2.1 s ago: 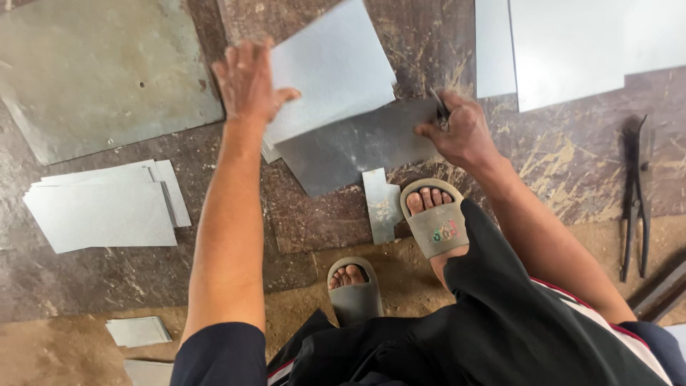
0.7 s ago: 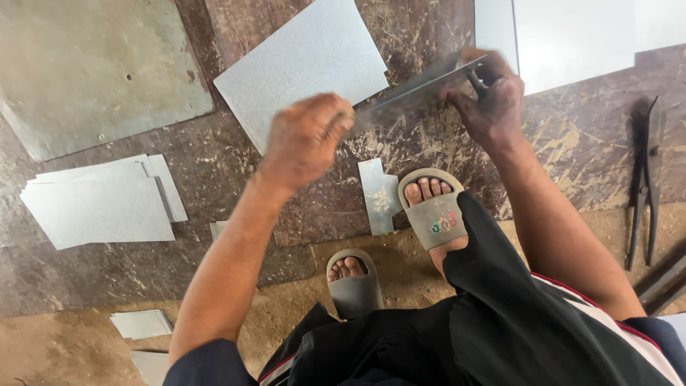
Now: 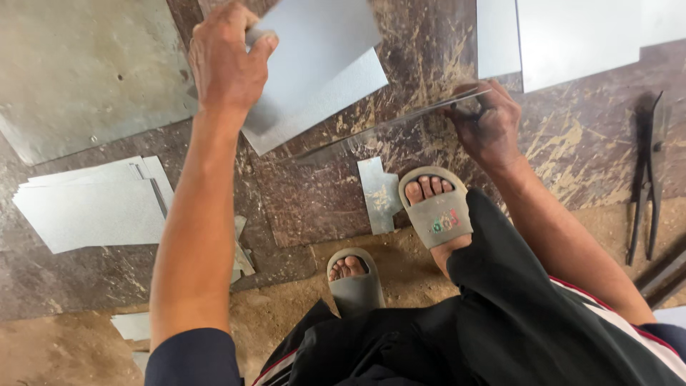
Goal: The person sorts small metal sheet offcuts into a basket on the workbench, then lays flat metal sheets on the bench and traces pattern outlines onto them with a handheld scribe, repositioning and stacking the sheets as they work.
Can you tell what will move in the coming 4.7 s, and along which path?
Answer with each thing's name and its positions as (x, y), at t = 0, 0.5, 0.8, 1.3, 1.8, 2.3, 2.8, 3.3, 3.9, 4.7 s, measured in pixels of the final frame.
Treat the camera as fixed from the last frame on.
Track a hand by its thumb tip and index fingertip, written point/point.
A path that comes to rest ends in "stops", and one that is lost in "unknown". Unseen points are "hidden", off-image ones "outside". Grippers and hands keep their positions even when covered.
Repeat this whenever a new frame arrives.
dark metal scribe: (467, 106) (465, 113) (449, 114) (520, 112) (604, 110) (601, 106) (459, 140) (456, 115) (445, 95) (444, 107)
small notched metal template: (377, 195) (377, 195) (377, 195) (377, 195) (377, 195) (377, 195) (386, 208) (405, 119) (393, 102) (391, 112)
rectangular silver metal sheet: (394, 124) (403, 138) (396, 136) (401, 132) outside (611, 25) (572, 78) stops
rectangular silver metal sheet: (311, 54) (304, 77) (304, 77) (304, 77) (304, 77) (304, 77) (304, 77) (304, 77) (336, 122) (339, 127)
left hand: (289, 48)/(261, 23) (357, 149)/(371, 136) (333, 145)/(342, 142) (329, 135)/(326, 147) (551, 65)/outside (349, 162)/(350, 124) (378, 203)/(373, 163) (349, 94)/(329, 58) (361, 140)/(343, 107) (398, 134)/(373, 84)
right hand: (441, 104)/(453, 98) (444, 108)/(444, 105) (437, 112)/(439, 103) (434, 121)/(436, 121) (575, 84)/(584, 89) (593, 80)/(619, 82) (446, 151)/(454, 158) (437, 129)/(437, 130) (431, 105)/(435, 111) (422, 132)/(441, 124)

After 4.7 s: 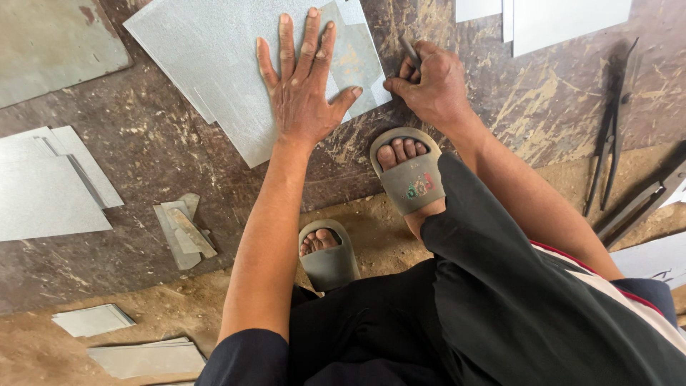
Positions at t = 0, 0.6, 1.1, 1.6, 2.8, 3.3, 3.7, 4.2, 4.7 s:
dark metal scribe: (412, 56) (412, 57) (459, 95) (428, 116) (417, 108) (438, 68) (434, 105) (437, 116) (434, 114)
rectangular silver metal sheet: (295, 77) (293, 80) (293, 85) (292, 88) (280, 97) (276, 99) (276, 86) (287, 81) (288, 82)
right hand: (388, 86)/(409, 76) (389, 86)/(410, 77) (455, 70)/(444, 103) (421, 98)/(407, 118) (392, 99)/(403, 118) (412, 60)/(422, 80) (411, 89)/(417, 113) (413, 96)/(419, 123) (415, 95)/(419, 122)

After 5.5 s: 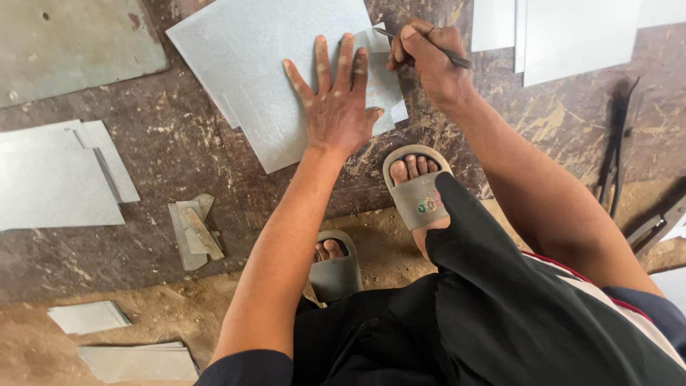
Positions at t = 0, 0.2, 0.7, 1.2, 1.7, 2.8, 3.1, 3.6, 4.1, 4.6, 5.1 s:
dark metal scribe: (424, 47) (418, 47) (423, 65) (461, 44) (402, 99) (363, 126) (364, 126) (384, 111) (410, 63) (374, 56) (384, 71)
small notched metal template: (378, 81) (379, 82) (382, 81) (382, 79) (357, 148) (357, 135) (359, 139) (371, 135) (358, 157) (352, 163) (356, 192)
rectangular silver metal sheet: (315, 94) (316, 95) (316, 95) (314, 95) (316, 98) (312, 96) (302, 107) (256, 54) (273, 46) (292, 57) (305, 82)
left hand: (379, 114)/(361, 55) (381, 111)/(364, 52) (382, 110)/(361, 50) (380, 108)/(359, 49) (330, 135)/(306, 77) (299, 147)/(272, 72) (270, 118)/(240, 84) (289, 93)/(300, 101) (356, 194)/(361, 139) (345, 195)/(354, 130) (342, 173)/(343, 162)
right hand: (408, 32)/(405, 59) (397, 33)/(398, 63) (393, 53)/(403, 76) (416, 49)/(422, 66) (391, 105)/(411, 102) (366, 172)/(377, 154) (364, 163)/(378, 142) (371, 151)/(392, 131) (387, 91)/(412, 89) (368, 98)/(392, 78) (382, 109)/(400, 93)

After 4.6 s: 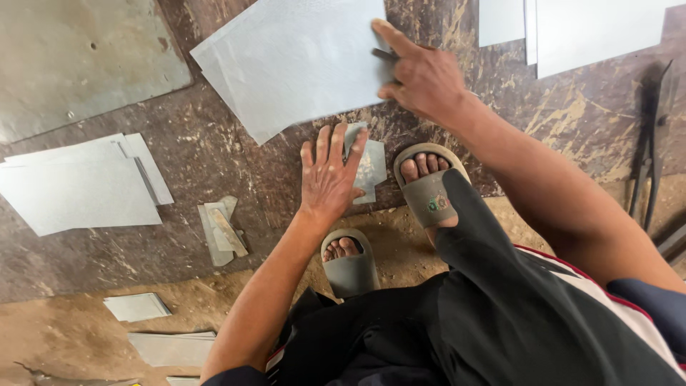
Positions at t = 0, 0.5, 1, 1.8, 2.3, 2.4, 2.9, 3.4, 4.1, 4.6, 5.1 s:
dark metal scribe: (386, 57) (395, 71) (451, 68) (434, 80) (497, 99) (490, 121) (439, 129) (456, 140) (455, 108) (455, 101) (454, 99)
small notched metal template: (366, 163) (371, 192) (378, 88) (385, 80) (385, 80) (385, 78) (385, 78) (388, 77) (393, 85) (391, 71) (392, 80)
rectangular silver metal sheet: (305, 64) (319, 87) (328, 96) (325, 99) (324, 100) (325, 98) (323, 100) (325, 100) (325, 106) (326, 89) (325, 102)
left hand: (361, 195)/(366, 131) (357, 173)/(358, 162) (367, 68)/(355, 21) (386, 114)/(364, 54) (385, 110)/(366, 53) (385, 110)/(366, 52) (386, 110)/(366, 49) (387, 106)/(368, 47) (386, 111)/(369, 53) (388, 102)/(371, 40) (388, 111)/(371, 49)
right hand: (381, 99)/(404, 78) (395, 109)/(413, 91) (421, 92)/(436, 93) (415, 109)/(439, 101) (442, 91)/(449, 111) (457, 98)/(451, 119) (424, 113)/(421, 133) (426, 129)/(430, 142) (421, 105)/(446, 118) (429, 94)/(434, 113) (427, 106)/(436, 115)

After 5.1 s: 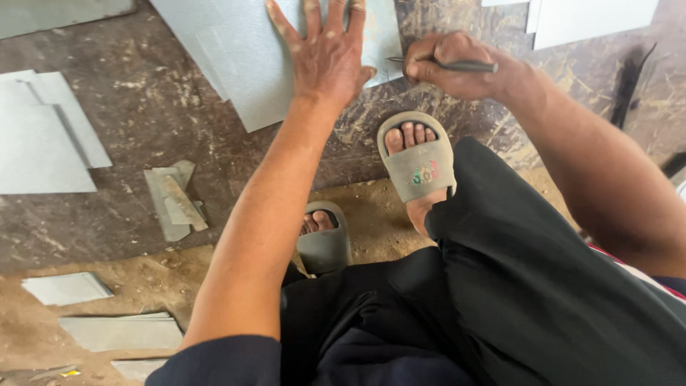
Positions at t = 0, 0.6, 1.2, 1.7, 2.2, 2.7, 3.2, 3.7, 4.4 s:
dark metal scribe: (444, 64) (501, 33) (417, 33) (418, 39) (415, 39) (415, 38) (483, 59) (426, 10) outside
small notched metal template: (378, 35) (371, 35) (394, 18) (386, 19) (385, 19) (383, 22) (386, 33) (379, 29) (373, 61)
rectangular silver metal sheet: (300, 54) (297, 32) (304, 55) (304, 56) (302, 56) (302, 56) (302, 55) (302, 52) (301, 46)
left hand: (370, 72)/outside (371, 62)/outside (372, 59)/outside (372, 56)/outside (369, 55)/outside (368, 54)/outside (366, 55)/(369, 15) (353, 63)/(379, 39) (354, 53)/(385, 30)
right hand: (414, 69)/(422, 80) (473, 16)/(451, 16) (396, 53)/(412, 51) (396, 59)/(420, 59) (395, 59)/(420, 59) (396, 58)/(421, 59) (462, 32)/(452, 64) outside/(396, 19) (388, 7)/(400, 21)

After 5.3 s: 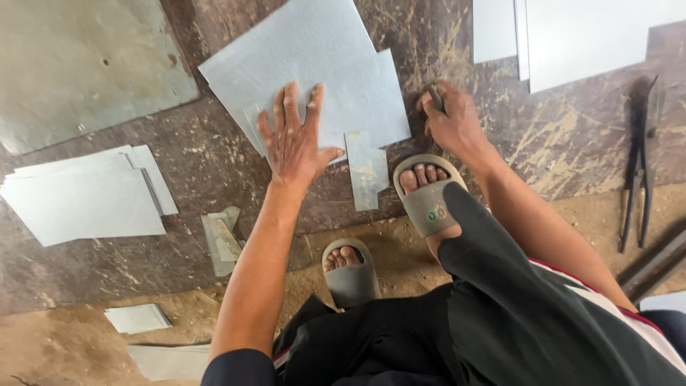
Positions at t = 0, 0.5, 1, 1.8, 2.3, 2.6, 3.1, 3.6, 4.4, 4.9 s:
dark metal scribe: (436, 100) (414, 73) (457, 40) (412, 76) (573, 106) (549, 22) (576, 36) (539, 123) (409, 109) (412, 107)
small notched metal template: (367, 169) (367, 169) (367, 169) (367, 169) (367, 169) (367, 169) (367, 169) (367, 169) (372, 129) (371, 133)
rectangular silver metal sheet: (327, 116) (336, 127) (372, 80) (368, 106) (677, 7) outside outside (553, 30) hidden hidden
thin stack of silver metal sheets: (281, 56) (299, 44) (358, 65) (365, 104) (661, 12) outside outside hidden hidden hidden
left hand: (342, 153)/(324, 94) (307, 76)/(293, 44) (306, 92)/(297, 101) (309, 136)/(319, 129) outside (403, 112)/(414, 56) (273, 243)/(269, 219) (279, 269)/(272, 252) (136, 205)/(75, 209) (110, 202)/(76, 249)
right hand: (425, 99)/(426, 108) (395, 107)/(415, 98) (415, 61)/(439, 46) (398, 86)/(398, 85) (566, 68)/(567, 96) outside outside (519, 108)/(513, 109) (413, 140)/(429, 118) (415, 142)/(425, 119)

